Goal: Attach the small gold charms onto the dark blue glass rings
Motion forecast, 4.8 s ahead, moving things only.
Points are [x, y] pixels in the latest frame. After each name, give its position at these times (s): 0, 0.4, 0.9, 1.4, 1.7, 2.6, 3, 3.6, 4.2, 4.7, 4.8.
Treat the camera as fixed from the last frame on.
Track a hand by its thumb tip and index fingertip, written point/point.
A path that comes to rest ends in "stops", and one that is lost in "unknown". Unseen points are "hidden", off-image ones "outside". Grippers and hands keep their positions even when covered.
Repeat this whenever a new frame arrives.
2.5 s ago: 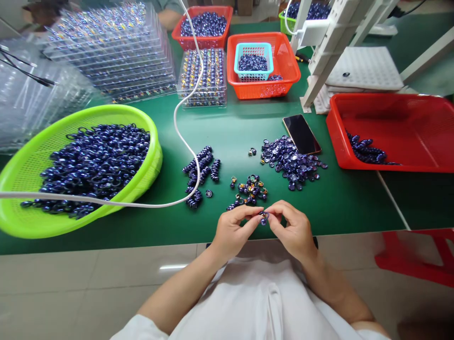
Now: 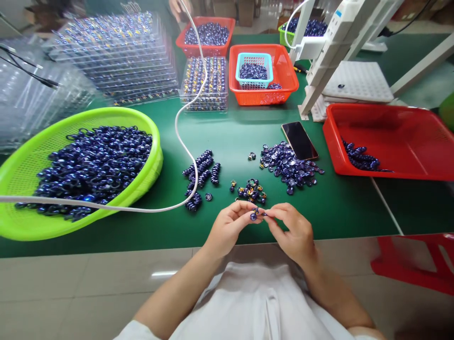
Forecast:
dark blue ring with bead: [254, 214] [257, 216] [263, 215] [263, 223] [261, 225] [263, 223] [264, 221] [259, 228] [207, 212] hidden hidden
left hand: [257, 213]/[257, 210] [257, 214]/[256, 208] [259, 220]/[264, 210] [259, 223]/[265, 217] [256, 224]/[265, 219] [262, 216]/[262, 220] [267, 230]/[263, 208] [266, 235]/[266, 224] [214, 217]/[209, 201] unknown
right hand: [269, 219]/[264, 215] [264, 217]/[262, 214] [265, 215]/[264, 212] [265, 219]/[262, 214] [263, 221]/[261, 217] [265, 221]/[262, 213] [265, 225]/[260, 219] [261, 233]/[254, 230] [251, 226]/[242, 204] [263, 209]/[257, 203] [256, 208]/[252, 203]

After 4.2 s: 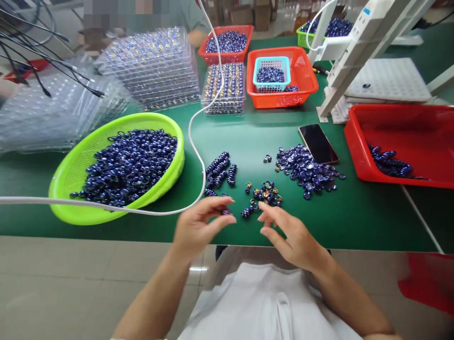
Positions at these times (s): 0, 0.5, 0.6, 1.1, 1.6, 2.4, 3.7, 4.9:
dark blue ring with gold charm: hidden hidden hidden [280, 213] [279, 218] [278, 226] [282, 226] [282, 223]
right hand: [268, 228]/[260, 205] [279, 212]/[273, 205] [272, 211]/[267, 206] [287, 215]/[285, 216] [284, 242]/[273, 224] [281, 226]/[278, 225] [289, 226]/[288, 230] [286, 223]/[286, 228]

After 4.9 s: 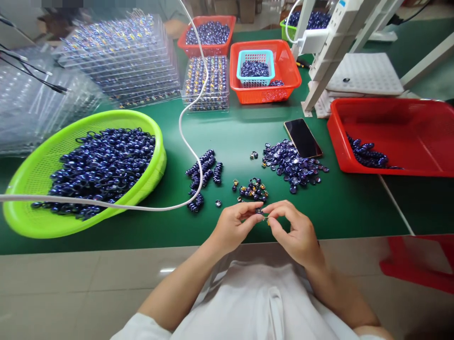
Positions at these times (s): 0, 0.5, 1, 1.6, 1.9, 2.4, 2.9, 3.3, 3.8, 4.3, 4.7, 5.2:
dark blue round shell: [259, 212] [259, 218] [260, 221] [261, 215] [261, 212] [256, 213] hidden hidden hidden hidden hidden hidden
left hand: [262, 218]/[265, 206] [261, 223]/[266, 213] [263, 226]/[266, 218] [266, 225]/[274, 216] [263, 213]/[266, 208] [261, 213]/[261, 212] [266, 216]/[268, 212] [264, 219]/[267, 212] [263, 210]/[264, 207] [266, 213]/[266, 207] [268, 216]/[265, 213] [269, 218]/[266, 214]
right hand: [272, 219]/[271, 224] [268, 219]/[269, 226] [267, 219]/[268, 227] [267, 218]/[272, 223] [269, 213]/[271, 217] [275, 219]/[273, 220] [269, 219]/[265, 221] [268, 213]/[270, 216] [260, 229]/[266, 221] [274, 220]/[273, 218] [276, 222]/[273, 216] [276, 225]/[272, 223]

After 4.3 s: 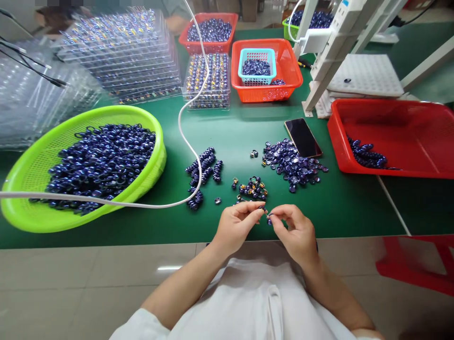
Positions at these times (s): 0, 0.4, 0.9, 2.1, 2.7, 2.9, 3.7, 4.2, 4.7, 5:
dark blue ring with gold charm: [269, 218] [270, 219] [268, 221] [265, 222] [266, 221] [265, 220] [271, 220] [265, 214] [263, 215] [257, 212]
left hand: [265, 211]/[265, 206] [267, 214]/[265, 211] [268, 216]/[266, 212] [263, 220]/[265, 216] [265, 219]/[265, 216] [266, 219]/[265, 214] [267, 218]/[268, 216] [263, 211]/[263, 211] [264, 211]/[264, 209] [258, 208]/[257, 206]
right hand: [273, 218]/[272, 216] [275, 220]/[272, 214] [275, 223]/[271, 221] [273, 224]/[268, 222] [272, 217]/[268, 217] [271, 218]/[268, 219] [287, 205]/[284, 202] [291, 201]/[291, 202] [274, 211]/[272, 209] [270, 216]/[267, 212]

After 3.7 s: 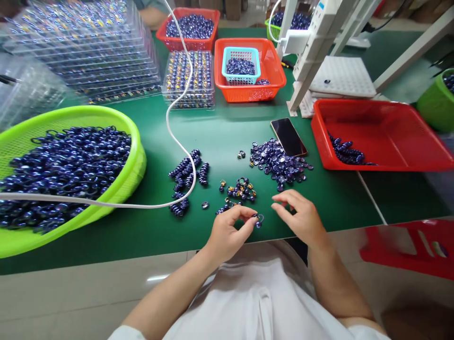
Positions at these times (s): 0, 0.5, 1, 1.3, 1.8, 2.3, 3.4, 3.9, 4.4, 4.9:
dark blue ring with gold charm: [259, 221] [252, 216] [250, 217] [244, 214] [245, 217] [248, 217] [254, 218] [252, 224] [254, 217] [253, 225]
left hand: [255, 219]/[256, 218] [250, 213]/[251, 212] [251, 214]/[251, 211] [245, 211]/[244, 208] [246, 215]/[244, 210] [247, 215]/[247, 210] [248, 223]/[251, 215] [247, 223]/[251, 219] [254, 223]/[254, 212] [252, 220]/[252, 225]
right hand: [275, 205]/[272, 201] [278, 200]/[279, 201] [262, 212]/[259, 210] [258, 217]/[254, 214] [253, 218]/[252, 214] [255, 217]/[252, 215] [254, 218]/[252, 212] [251, 220]/[248, 215] [261, 216]/[256, 212] [255, 224]/[252, 219]

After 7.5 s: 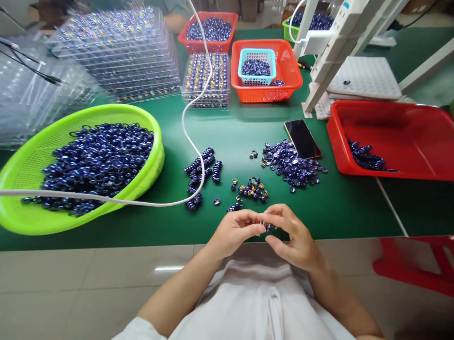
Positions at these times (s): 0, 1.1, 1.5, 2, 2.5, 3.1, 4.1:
dark blue ring with gold charm: [267, 226] [268, 223] [266, 224] [258, 227] [268, 218] [265, 221] [257, 221]
dark blue round shell: [216, 202] hidden hidden [256, 211] [267, 217] [264, 220] [256, 215]
left hand: [268, 229]/[266, 224] [231, 213]/[235, 200] [222, 205]/[226, 200] [258, 213]/[258, 204] [266, 222]/[272, 215] [264, 224]/[268, 217] [260, 215]/[259, 214]
right hand: [268, 233]/[261, 217] [273, 222]/[274, 226] [271, 223]/[271, 228] [266, 228]/[261, 229] [273, 218]/[273, 223] [268, 221]/[271, 226] [267, 224]/[266, 221]

